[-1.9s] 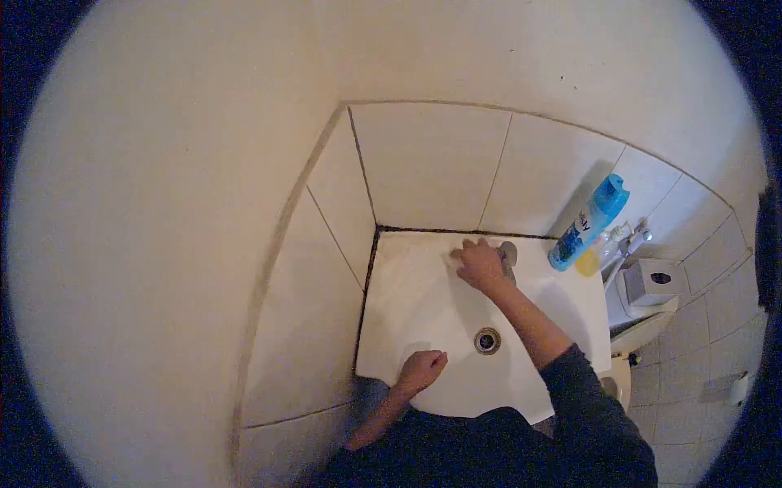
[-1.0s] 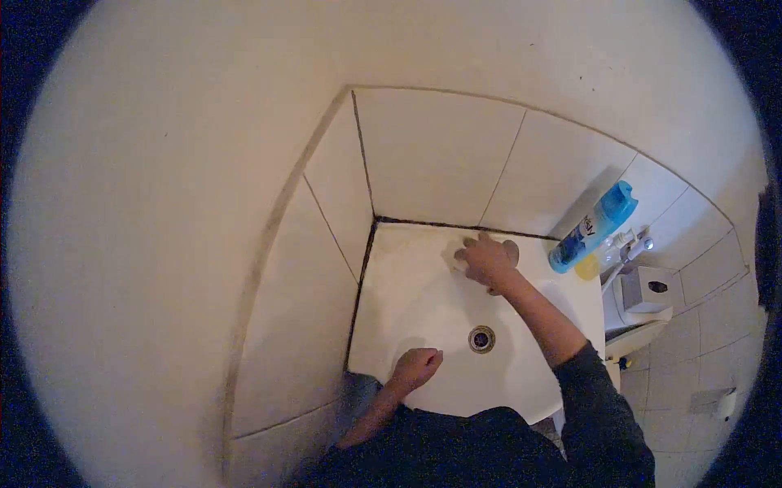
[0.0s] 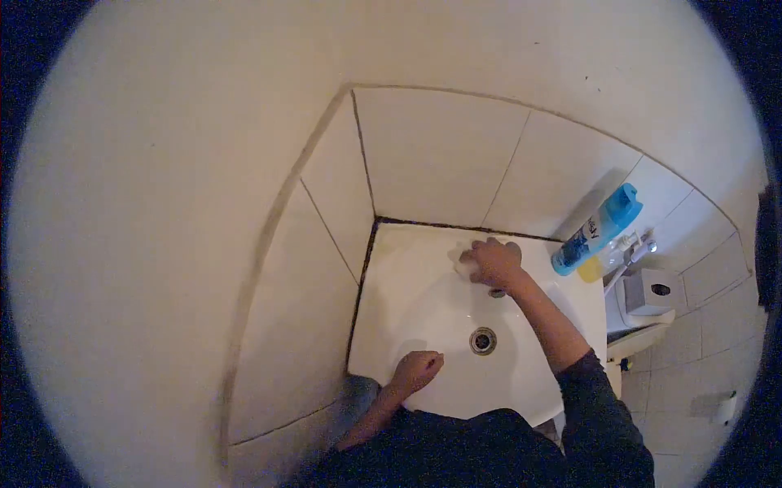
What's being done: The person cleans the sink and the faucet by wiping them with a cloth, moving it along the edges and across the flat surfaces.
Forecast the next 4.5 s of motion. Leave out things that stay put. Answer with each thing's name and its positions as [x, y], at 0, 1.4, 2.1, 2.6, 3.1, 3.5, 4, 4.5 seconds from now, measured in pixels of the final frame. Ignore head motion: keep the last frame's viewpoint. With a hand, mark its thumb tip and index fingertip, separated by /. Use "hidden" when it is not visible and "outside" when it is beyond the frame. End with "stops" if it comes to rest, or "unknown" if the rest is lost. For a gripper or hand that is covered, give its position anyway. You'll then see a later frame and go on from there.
small white cleaning pad: [464, 265] [456, 257] [476, 261] [461, 236] [479, 260] [477, 252] [496, 277] [494, 274]
left hand: [442, 355]/[432, 362] [468, 273]/[461, 242] [469, 271]/[474, 247] [469, 253]/[471, 230] [483, 278]/[489, 258] [481, 272]/[481, 249] [492, 287]/[492, 265] [491, 287]/[489, 265]
right hand: [478, 275]/[468, 260] [493, 351]/[493, 342] [481, 363]/[480, 357] [479, 362]/[476, 359] stops

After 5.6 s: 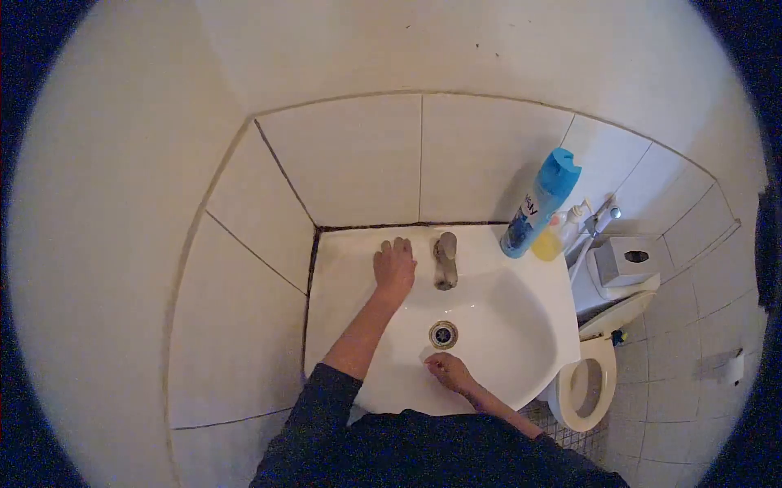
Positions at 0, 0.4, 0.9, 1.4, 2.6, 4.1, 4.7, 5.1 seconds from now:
small white cleaning pad: [401, 244] [394, 248] [405, 269] [425, 280] [395, 228] [408, 231] [387, 279] [396, 253]
left hand: [415, 261]/[407, 240] [404, 266]/[398, 243] [409, 283]/[398, 259] [421, 293]/[420, 270] [404, 238]/[396, 220] [418, 245]/[410, 228] [379, 290]/[373, 279] [392, 332]/[394, 321]
right hand: [430, 363]/[428, 359] [431, 363]/[430, 358] [430, 366]/[430, 362] [431, 363]/[432, 359] [435, 364]/[434, 359] [432, 362]/[431, 358] [386, 293]/[402, 266] [391, 265]/[401, 240]

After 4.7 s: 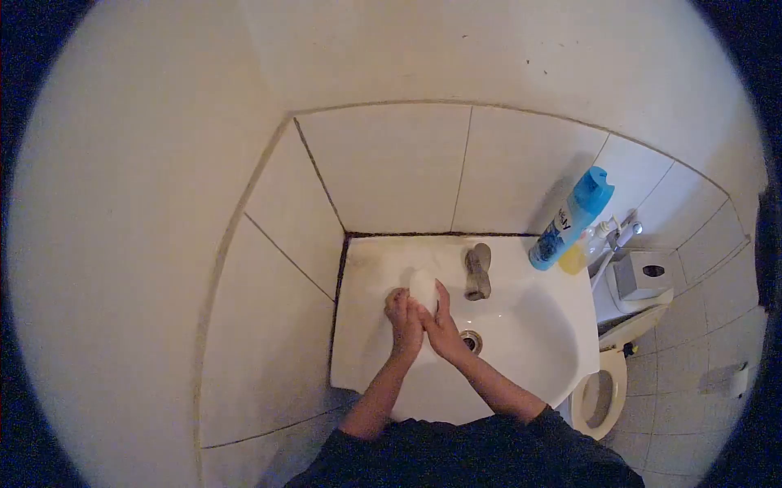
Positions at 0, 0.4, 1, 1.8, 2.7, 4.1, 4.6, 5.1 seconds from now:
small white cleaning pad: [422, 289] [430, 263] [384, 245] [387, 243] [363, 245] [352, 238] [353, 239] [370, 240]
left hand: [412, 300]/[406, 288] [423, 343]/[426, 332] [427, 355]/[429, 348] stops
right hand: [423, 304]/[437, 277] [425, 275]/[435, 250] [391, 256]/[391, 233] [394, 251]/[391, 233] [375, 250]/[367, 237] [351, 243]/[359, 229] [355, 246]/[358, 233] [369, 242]/[373, 226]

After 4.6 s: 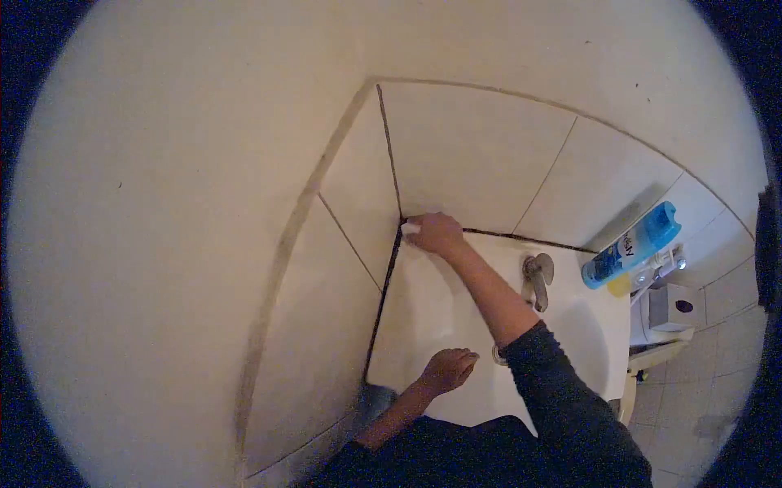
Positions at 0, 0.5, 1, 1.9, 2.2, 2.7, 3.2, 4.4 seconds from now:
small white cleaning pad: [411, 228] [428, 231] [409, 236] [451, 242] [456, 253] [438, 306] [476, 296] [502, 245]
left hand: [471, 364]/[473, 357] [471, 361]/[473, 353] [472, 362]/[474, 355] [473, 363]/[476, 355] [472, 364]/[475, 356] [474, 364]/[476, 355] [450, 325]/[454, 319] [498, 259]/[498, 233]
right hand: [413, 236]/[416, 222] [428, 234]/[432, 216] [421, 249]/[408, 228] [456, 255]/[451, 233] [459, 270]/[452, 245] [445, 324]/[442, 295] [479, 309]/[492, 284] [463, 369]/[459, 358]

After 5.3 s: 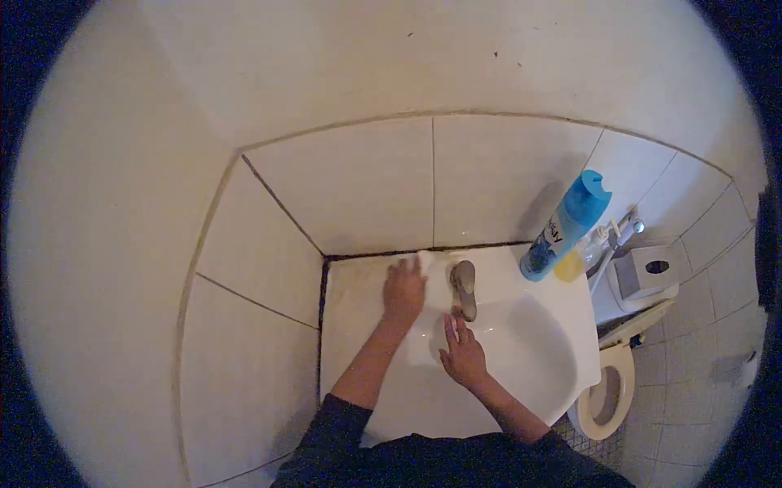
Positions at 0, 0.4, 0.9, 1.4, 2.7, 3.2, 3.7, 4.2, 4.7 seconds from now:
small white cleaning pad: [423, 262] [416, 260] [408, 260] [434, 259] [454, 351] [436, 383] [431, 389] [431, 378] [433, 380]
left hand: [423, 277]/[411, 256] [420, 276]/[406, 256] [415, 275]/[404, 253] [436, 278]/[425, 254] [453, 335]/[456, 340] [436, 371]/[426, 374] [435, 379]/[426, 371] stops
right hand: [445, 348]/[449, 313] [430, 358]/[430, 324] [436, 364]/[431, 342] [453, 355]/[453, 350] [479, 300]/[470, 310] [392, 334]/[382, 342] [342, 374]/[332, 356] [360, 319]/[356, 291] [462, 304]/[459, 313]

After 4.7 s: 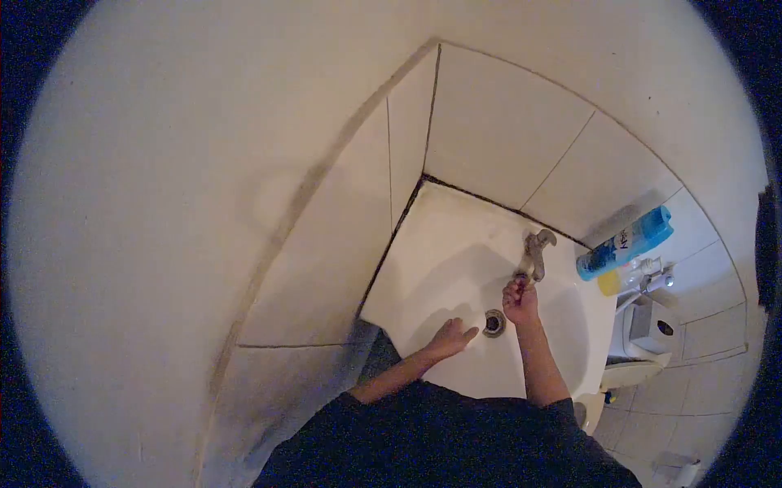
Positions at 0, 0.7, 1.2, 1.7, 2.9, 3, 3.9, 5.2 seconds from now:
small white cleaning pad: [470, 332] [466, 328] [462, 331] [463, 334] hidden hidden [494, 316] [500, 312]
left hand: [479, 329]/[459, 322] [477, 321]/[468, 309] [471, 324]/[462, 316] [470, 322]/[462, 315] [486, 327]/[486, 311] [484, 324]/[478, 310] [499, 298]/[504, 300] [513, 294]/[507, 287]
right hand: [523, 272]/[519, 279] [407, 258]/[409, 233] [419, 212]/[430, 189] [494, 277]/[506, 258] [412, 238]/[420, 211] [419, 227]/[429, 201] [525, 278]/[516, 276] [527, 229]/[528, 223]

